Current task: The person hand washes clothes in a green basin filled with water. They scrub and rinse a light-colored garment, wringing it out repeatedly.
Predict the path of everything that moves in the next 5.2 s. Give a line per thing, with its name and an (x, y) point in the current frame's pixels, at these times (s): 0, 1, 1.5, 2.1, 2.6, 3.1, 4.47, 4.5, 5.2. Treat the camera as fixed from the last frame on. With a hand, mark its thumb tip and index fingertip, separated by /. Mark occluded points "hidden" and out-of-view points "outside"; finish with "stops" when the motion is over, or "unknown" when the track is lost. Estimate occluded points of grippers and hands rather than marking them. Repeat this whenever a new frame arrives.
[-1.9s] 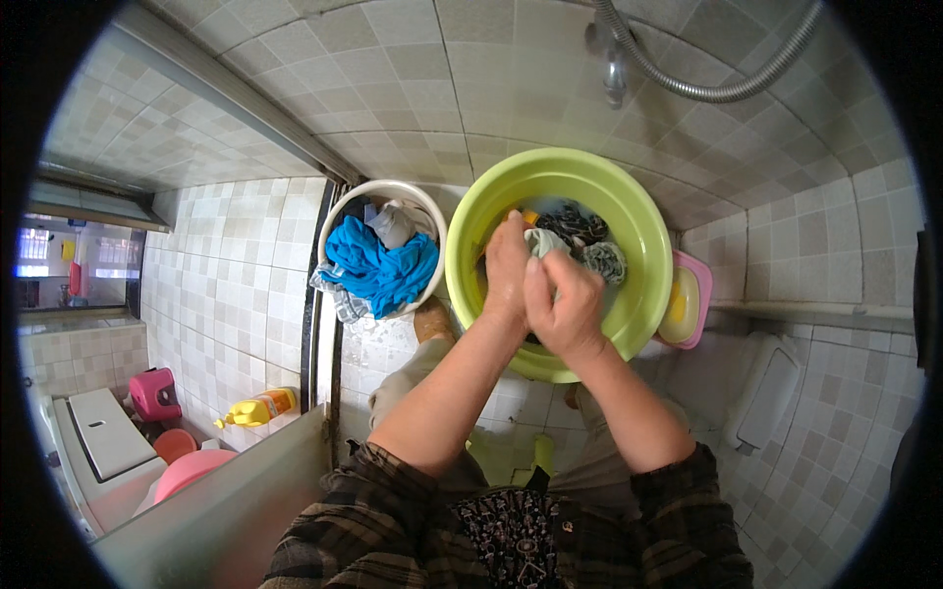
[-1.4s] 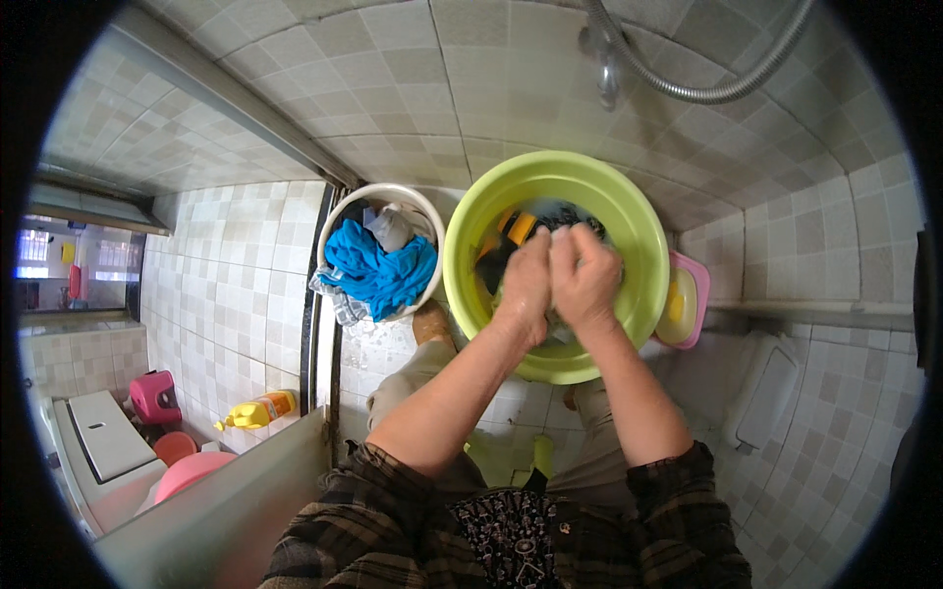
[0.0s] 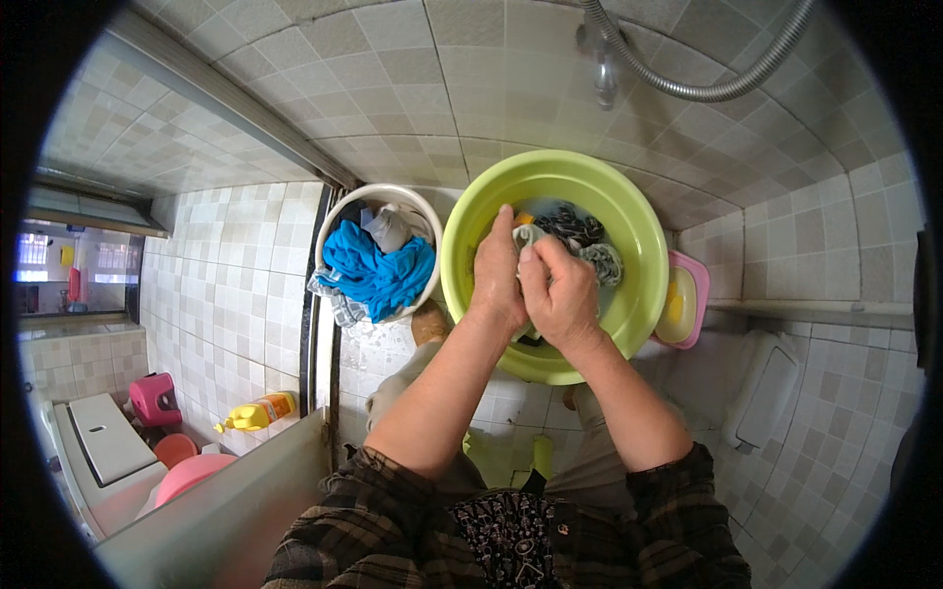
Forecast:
pale green garment: (528, 243) (536, 248) (544, 241) (562, 284) stops
left hand: (506, 208)/(530, 212) (507, 217)/(531, 234) (534, 218)/(556, 240) (555, 226)/(575, 241) (553, 223)/(571, 243) (550, 221)/(567, 242) unknown
right hand: (532, 247)/(537, 257) (528, 263)/(540, 284) (544, 246)/(552, 263) (573, 220)/(579, 243) stops

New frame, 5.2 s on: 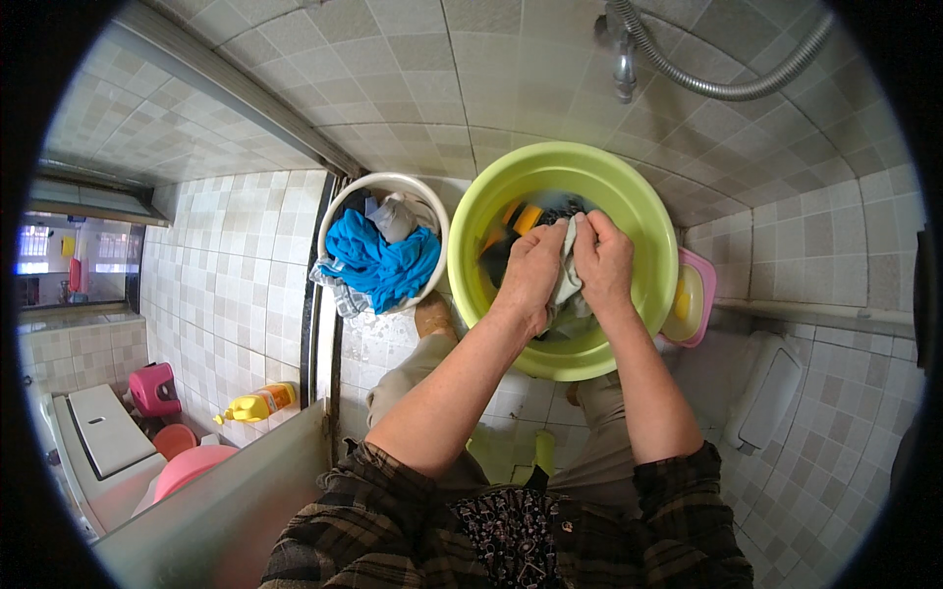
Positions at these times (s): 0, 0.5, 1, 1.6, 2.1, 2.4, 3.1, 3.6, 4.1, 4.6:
pale green garment: (567, 280) (568, 280) (567, 281) (568, 282) (568, 282) (569, 282) (581, 293) (580, 295) (571, 299) (568, 296)
right hand: (579, 215)/(586, 236) (580, 216)/(586, 238) (579, 216)/(586, 237) (580, 216)/(588, 238) (580, 217)/(589, 238) (580, 217)/(588, 238) (598, 209)/(597, 232) (598, 207)/(599, 230) (583, 214)/(587, 239) (584, 214)/(588, 238)

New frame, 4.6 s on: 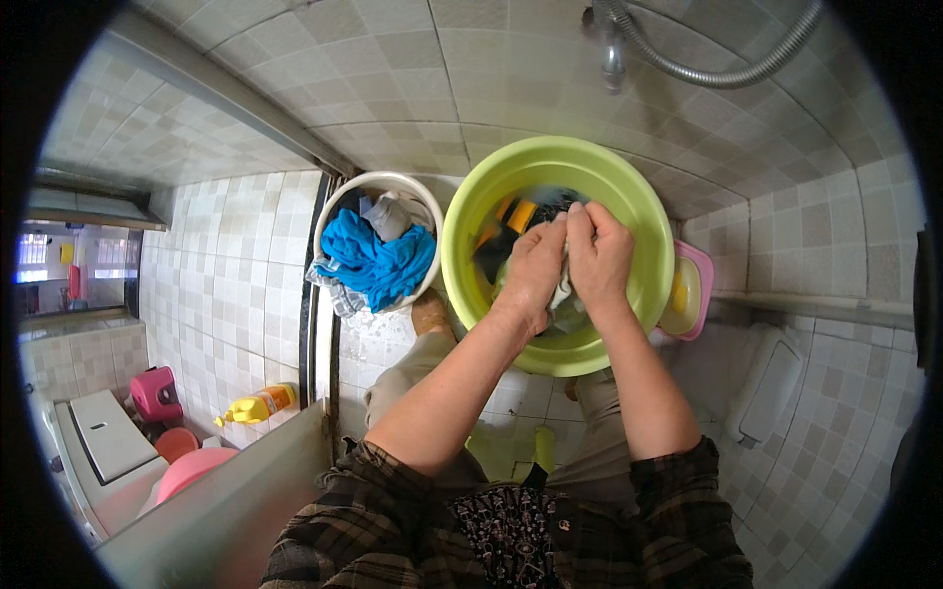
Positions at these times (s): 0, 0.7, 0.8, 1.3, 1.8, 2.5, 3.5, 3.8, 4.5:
pale green garment: (561, 292) (557, 286) (557, 286) (562, 285) (559, 284) (544, 234) (547, 234) (546, 234) (563, 282)
left hand: (562, 216)/(577, 236) (550, 212)/(568, 237) (549, 212)/(567, 237) (555, 216)/(571, 235) (552, 215)/(568, 237) (539, 214)/(555, 220) (542, 212)/(566, 238) (547, 213)/(563, 231) (550, 213)/(577, 231)
right hand: (576, 208)/(581, 233) (568, 211)/(574, 235) (568, 212)/(575, 235) (573, 212)/(580, 234) (570, 213)/(579, 237) (544, 242)/(558, 263) (562, 223)/(565, 248) (556, 230)/(561, 256) (577, 209)/(578, 235)

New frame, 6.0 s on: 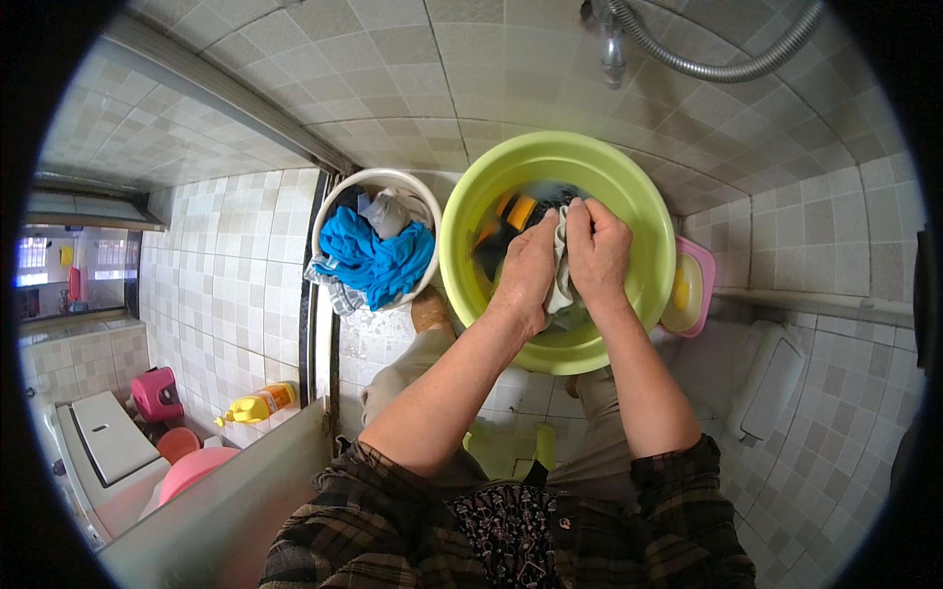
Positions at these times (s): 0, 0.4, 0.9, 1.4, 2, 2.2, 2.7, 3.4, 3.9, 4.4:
pale green garment: (560, 280) (559, 280) (566, 284) (538, 234) (552, 298) (559, 286) (535, 228) (568, 291) (556, 304) (547, 297)
left hand: (549, 209)/(574, 232) (549, 211)/(570, 233) (555, 220)/(574, 232) (542, 210)/(554, 223) (539, 211)/(568, 226) (547, 208)/(567, 223) (537, 204)/(556, 231) (560, 207)/(583, 237) (556, 217)/(573, 241) (547, 211)/(564, 232)
right hand: (576, 200)/(579, 227) (575, 201)/(579, 227) (576, 204)/(582, 230) (542, 239)/(551, 260) (562, 212)/(565, 236) (571, 206)/(574, 232) (543, 227)/(552, 254) (582, 202)/(585, 228) (567, 210)/(570, 241) (556, 220)/(564, 249)

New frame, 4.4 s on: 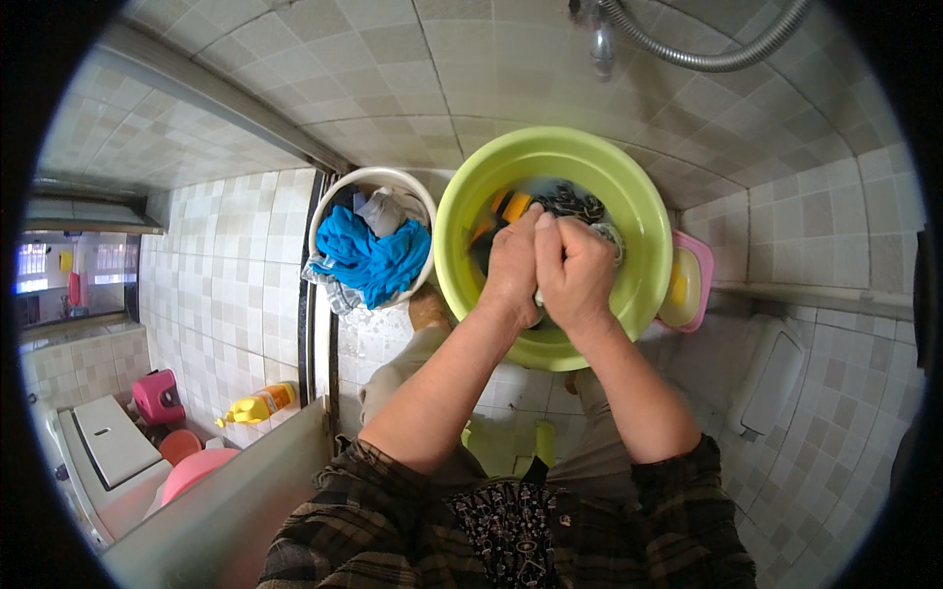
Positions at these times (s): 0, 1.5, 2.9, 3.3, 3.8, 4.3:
pale green garment: (539, 294) (550, 247) (544, 268) (619, 257) (626, 252) (591, 270)
left hand: (538, 207)/(556, 228) (534, 213)/(549, 222) (504, 181)/(533, 202) (607, 252)/(593, 260) (563, 215)/(568, 228) (558, 237)/(569, 244)
right hand: (547, 216)/(556, 246) (525, 242)/(539, 268) (540, 237)/(547, 231) (677, 188)/(665, 185) (724, 199)/(706, 192) (587, 207)/(591, 210)

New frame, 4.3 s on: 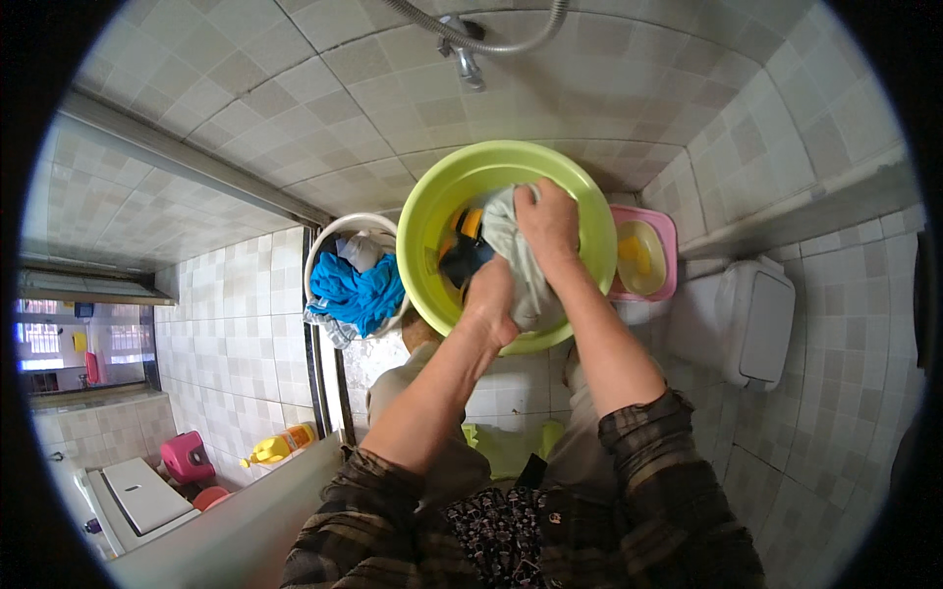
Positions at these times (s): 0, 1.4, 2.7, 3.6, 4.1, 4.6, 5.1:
pale green garment: (519, 258) (483, 194) (460, 249) (455, 246) (433, 234) (443, 225) (431, 224)
left hand: (483, 238)/(500, 244) (328, 108)/(348, 100) (381, 220)/(427, 200) (435, 227)/(480, 212) (411, 214)/(450, 198) (404, 216)/(451, 202) (417, 224)/(445, 222)
right hand: (493, 202)/(500, 205) (625, 149)/(620, 145) (620, 254)/(623, 244) (462, 204)/(464, 184) (457, 214)/(452, 181) (459, 215)/(455, 186) (446, 238)/(442, 210)

